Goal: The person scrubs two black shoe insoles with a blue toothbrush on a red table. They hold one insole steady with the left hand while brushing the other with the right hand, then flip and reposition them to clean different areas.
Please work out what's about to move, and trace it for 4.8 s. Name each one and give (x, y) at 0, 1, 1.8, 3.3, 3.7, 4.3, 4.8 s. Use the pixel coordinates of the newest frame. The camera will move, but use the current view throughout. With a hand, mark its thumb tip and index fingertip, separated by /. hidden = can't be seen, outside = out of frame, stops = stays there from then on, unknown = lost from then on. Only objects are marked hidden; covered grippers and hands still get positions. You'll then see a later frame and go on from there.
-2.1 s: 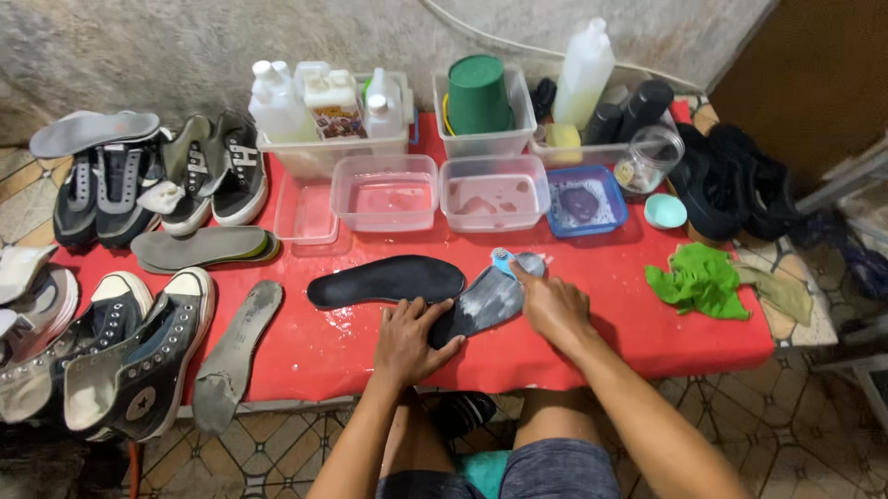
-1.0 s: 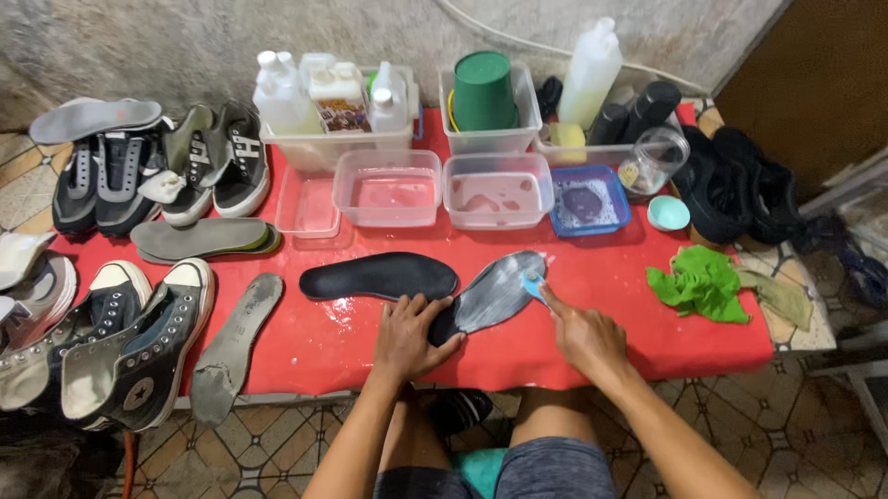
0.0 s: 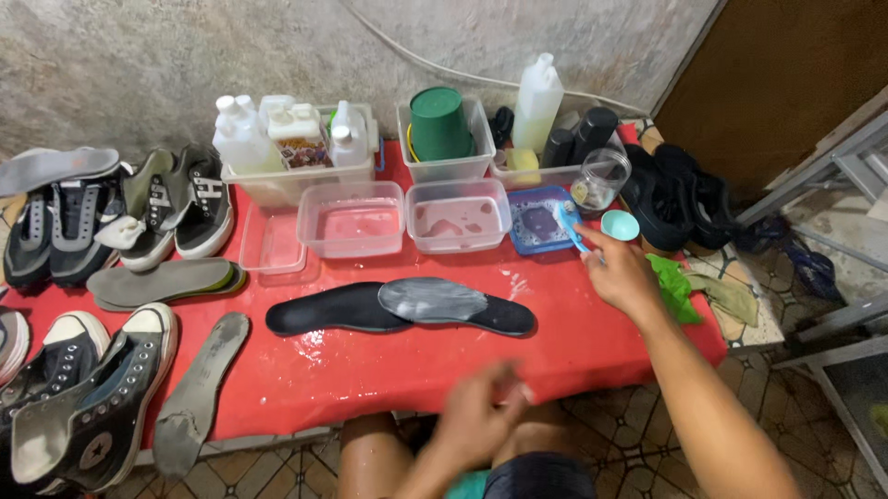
blue toothbrush: (574, 233) (505, 320) (511, 321) (484, 311) (467, 350) (498, 329) (496, 340)
black insole: (455, 305) (451, 334) stops
left hand: (528, 390)/(522, 366) (459, 371)/(414, 329) stops
right hand: (594, 256)/(576, 226) (527, 341)/(506, 318) (524, 352)/(525, 349) (504, 339)/(498, 335) (492, 375)/(462, 344) (517, 338)/(507, 325) (516, 361)/(508, 358)

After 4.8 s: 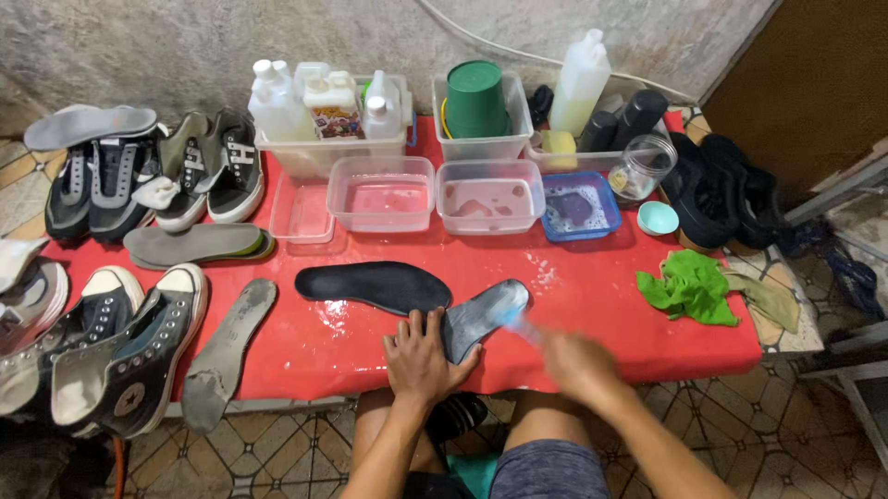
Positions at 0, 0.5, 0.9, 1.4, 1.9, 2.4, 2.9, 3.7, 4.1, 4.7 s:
blue toothbrush: (522, 326) (513, 327) (520, 306) (516, 312) (522, 317) (526, 313) (531, 316) (539, 316) (557, 305) (534, 285)
right hand: (541, 348)/(533, 344) (538, 347)/(536, 346) (533, 335)/(527, 332) (536, 338)/(522, 318) (538, 336)/(524, 304) (543, 335)/(529, 302) (554, 342)/(533, 319) (552, 345)/(544, 305) (569, 333)/(562, 292) (556, 311)/(539, 272)

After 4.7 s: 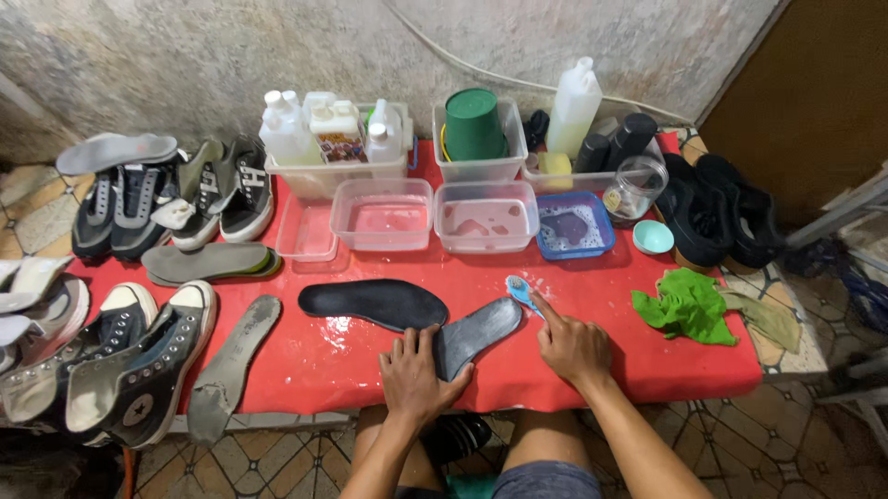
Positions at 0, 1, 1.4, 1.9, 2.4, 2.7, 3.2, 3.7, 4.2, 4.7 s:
blue toothbrush: (529, 302) (531, 300) (532, 304) (534, 306) (538, 301) (598, 250) (560, 233) (548, 312) (530, 319) (530, 295)
black insole: (469, 337) (412, 284) stops
black insole: (375, 302) (359, 297) (388, 281) (452, 343) (475, 327) (482, 329) (478, 328) (478, 318) (485, 322) (482, 324)
left hand: (472, 366)/(435, 329) (418, 314)/(421, 295) (351, 248)/(346, 237) (498, 382)/(512, 368) (486, 353)/(466, 314) (478, 355)/(474, 319) (477, 351)/(466, 314) (472, 345)/(453, 314) (484, 352)/(457, 310) (485, 351)/(456, 312)
right hand: (550, 328)/(533, 290) (548, 326)/(538, 298) (547, 328)/(538, 300) (547, 330)/(542, 303) (553, 327)/(539, 285) (603, 273)/(596, 243) (578, 237)/(557, 230) (565, 332)/(549, 305) (548, 354)/(550, 347) (542, 324)/(533, 296)

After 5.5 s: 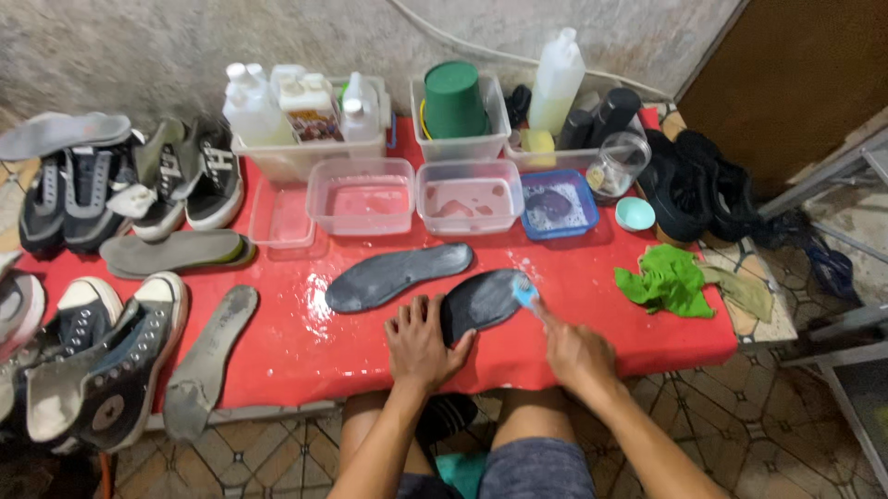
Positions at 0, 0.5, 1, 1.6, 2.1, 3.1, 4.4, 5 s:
blue toothbrush: (533, 302) (537, 295) (521, 299) (524, 287) (523, 279) (562, 292) (580, 217) (521, 319)
left hand: (473, 336)/(441, 297) (473, 335)/(442, 296) (473, 334)/(443, 297) (472, 333)/(442, 297) (472, 335)/(441, 296) (446, 353)/(433, 314) (462, 368)/(442, 314) (457, 361)/(450, 304)
right hand: (551, 331)/(535, 311) (553, 316)/(537, 290) (538, 316)/(518, 295) (541, 317)/(526, 291) (535, 305)/(523, 280) (575, 317)/(573, 279) (599, 232)/(595, 219) (542, 343)/(533, 331)

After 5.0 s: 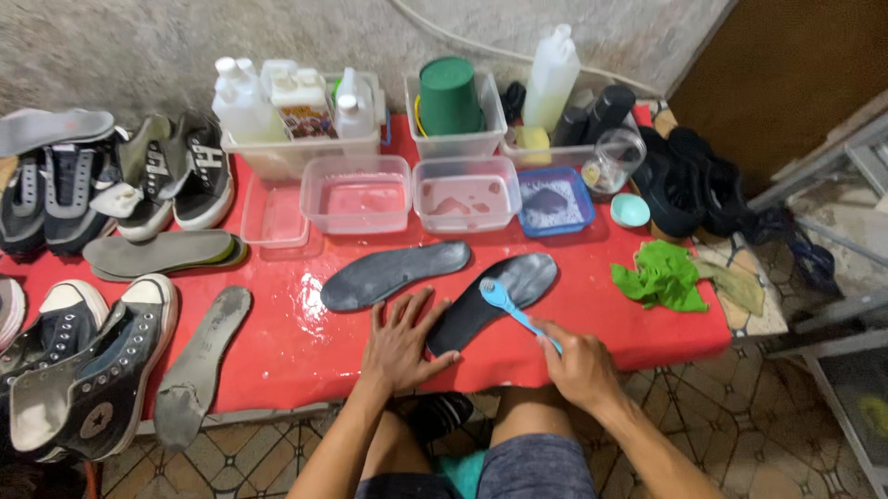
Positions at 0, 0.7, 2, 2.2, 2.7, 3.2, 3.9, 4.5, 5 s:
blue toothbrush: (520, 316) (536, 280) (497, 320) (498, 326) (507, 331) (510, 325) (500, 317) (587, 224) (581, 201)
right hand: (542, 340)/(533, 328) (562, 302)/(555, 300) (524, 336)/(521, 324) (520, 348)/(510, 326) (527, 349)/(519, 329) (527, 345)/(527, 327) (529, 335)/(522, 322) (621, 243)/(621, 232) (610, 212)/(602, 200)

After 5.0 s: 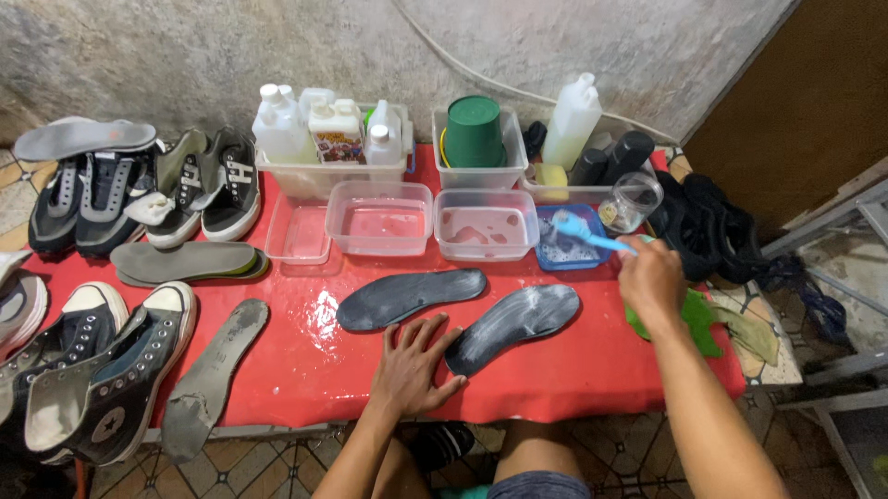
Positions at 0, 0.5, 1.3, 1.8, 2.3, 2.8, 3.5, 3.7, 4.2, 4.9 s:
blue toothbrush: (598, 240) (566, 317) (508, 346) (516, 344) (495, 372) (543, 350) (550, 354) (561, 344) (547, 407) (518, 394)
black insole: (511, 323) (511, 323) (511, 323) (511, 323) (511, 323) (534, 316) stops
left hand: (465, 379)/(459, 329) (458, 385)/(460, 336) (462, 389)/(454, 342) (466, 389)/(457, 341) (463, 389)/(456, 342) (464, 377)/(456, 341) (471, 381)/(472, 356) (485, 361)/(471, 343) (457, 364)/(441, 345) (452, 377)/(456, 336)
right hand: (627, 253)/(618, 241) (588, 326)/(583, 311) (532, 355)/(526, 344) (540, 355)/(534, 344) (524, 375)/(518, 367) (574, 359)/(568, 348) (573, 368)/(564, 350) (580, 362)/(573, 344) (529, 398)/(549, 345) (510, 388)/(518, 395)

